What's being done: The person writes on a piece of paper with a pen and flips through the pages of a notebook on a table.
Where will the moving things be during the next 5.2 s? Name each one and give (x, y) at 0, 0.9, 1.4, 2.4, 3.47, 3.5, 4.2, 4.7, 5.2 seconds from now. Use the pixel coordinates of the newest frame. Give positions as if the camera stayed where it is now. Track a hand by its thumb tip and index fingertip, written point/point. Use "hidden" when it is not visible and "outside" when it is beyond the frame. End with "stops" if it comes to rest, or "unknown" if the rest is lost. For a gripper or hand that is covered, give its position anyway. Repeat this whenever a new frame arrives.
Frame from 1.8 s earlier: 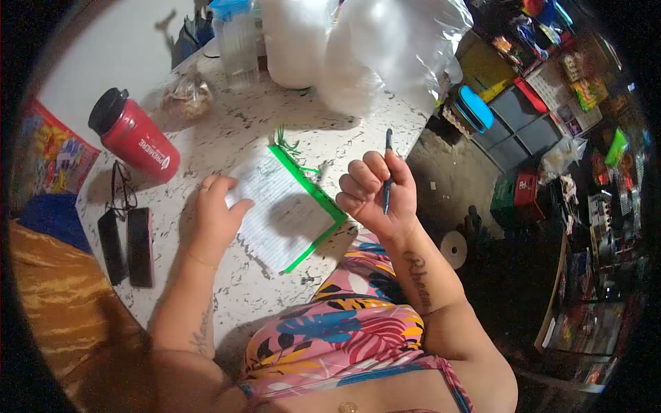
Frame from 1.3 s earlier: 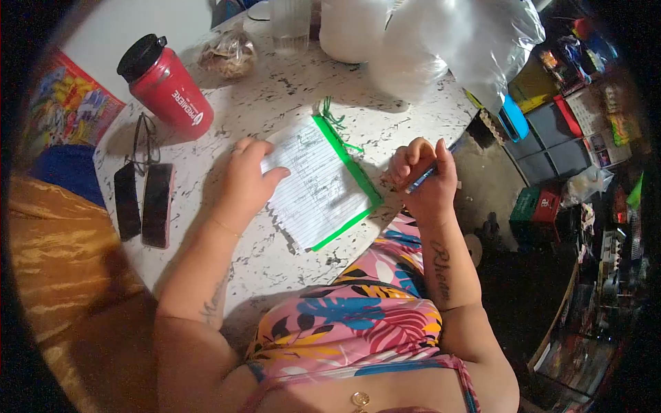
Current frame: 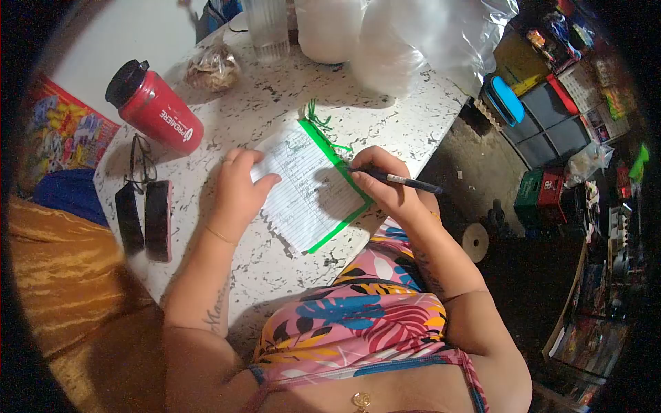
dark pen: (396, 180) (393, 181) (392, 181) (391, 180) (397, 171) (395, 170) (388, 169) (389, 169) (384, 172)

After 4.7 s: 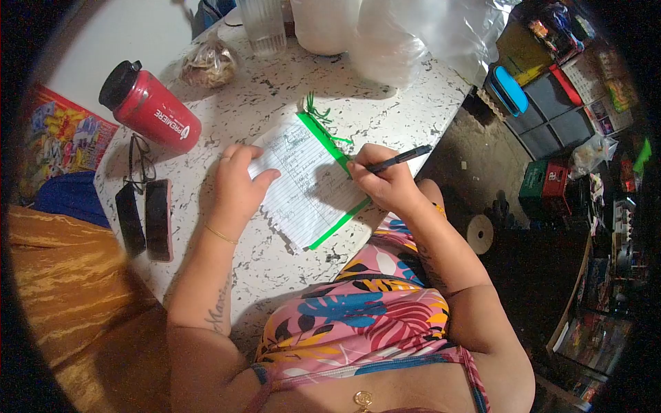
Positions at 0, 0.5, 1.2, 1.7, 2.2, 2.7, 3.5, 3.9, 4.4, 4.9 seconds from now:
dark pen: (390, 162) (386, 165) (387, 164) (386, 166) (389, 164) (388, 164) (387, 164) (388, 163) (389, 164) (435, 142)
right hand: (352, 168)/(361, 175) (350, 170)/(363, 174) (351, 173)/(361, 173) (349, 171)/(361, 174) (352, 175)/(362, 175) (351, 173)/(362, 174) (349, 171)/(362, 176) (350, 170)/(363, 175) (352, 168)/(363, 173) (428, 121)/(418, 118)

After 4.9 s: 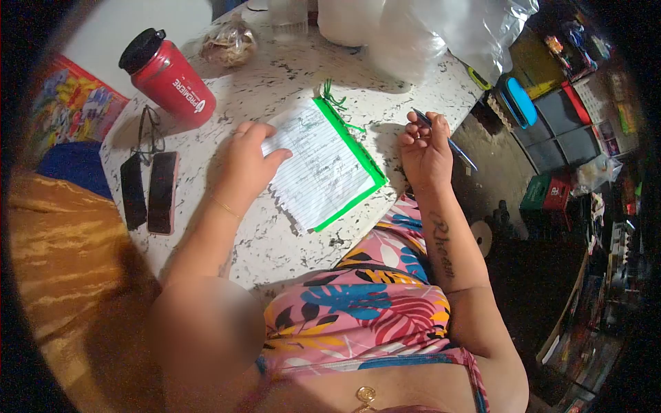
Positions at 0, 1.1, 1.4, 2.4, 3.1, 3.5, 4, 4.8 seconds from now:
dark pen: (445, 139) (410, 141) (417, 146) (326, 149) (326, 149) (326, 149) (326, 149) (318, 158)
loose sheet of lined paper: (317, 165) (313, 157) (312, 156) (312, 156) (312, 156) (312, 156) (312, 156) (289, 185)
left hand: (283, 153)/(271, 134) (274, 138)/(274, 120) (254, 127)/(241, 114) (257, 126)/(244, 118) (209, 124)/(225, 117) (203, 124)/(222, 116) (209, 119)/(223, 115) (238, 164)/(226, 162)
right hand: (441, 117)/(431, 114) (393, 143)/(390, 135) (397, 143)/(395, 131) (327, 357)/(297, 340) outside/(241, 406) (237, 408)/(232, 382) (229, 396)/(234, 374) (346, 170)/(343, 157)

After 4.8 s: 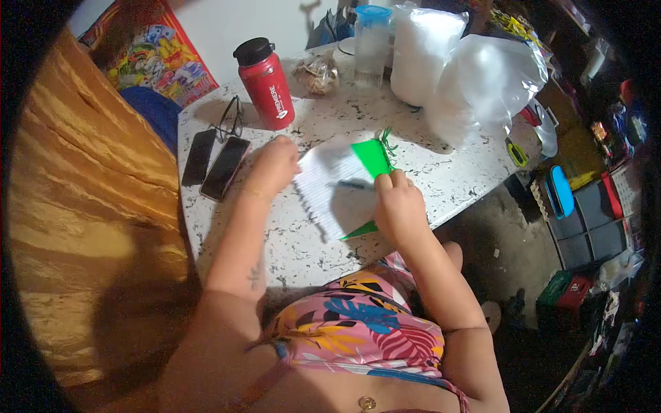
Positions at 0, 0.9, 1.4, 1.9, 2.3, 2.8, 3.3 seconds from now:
dark pen: (362, 185) (352, 208) (479, 195) (469, 200) (450, 217) (427, 220) (377, 259)
loose sheet of lined paper: (334, 191) (302, 231) stops
green notebook: (373, 168) (367, 181) (402, 185) (397, 185) (385, 193) stops
left hand: (298, 168)/(289, 163) (294, 181)/(286, 160) (350, 242)/(351, 219) (391, 241)/(404, 204) (388, 250)/(397, 213) (384, 237)/(390, 203) (313, 151)/(318, 147)
right hand: (380, 200)/(381, 189) (359, 217)/(362, 206) (465, 194)/(459, 194) (461, 201)/(465, 198) (445, 224)/(456, 209) (422, 226)/(442, 214) (390, 259)/(375, 225)

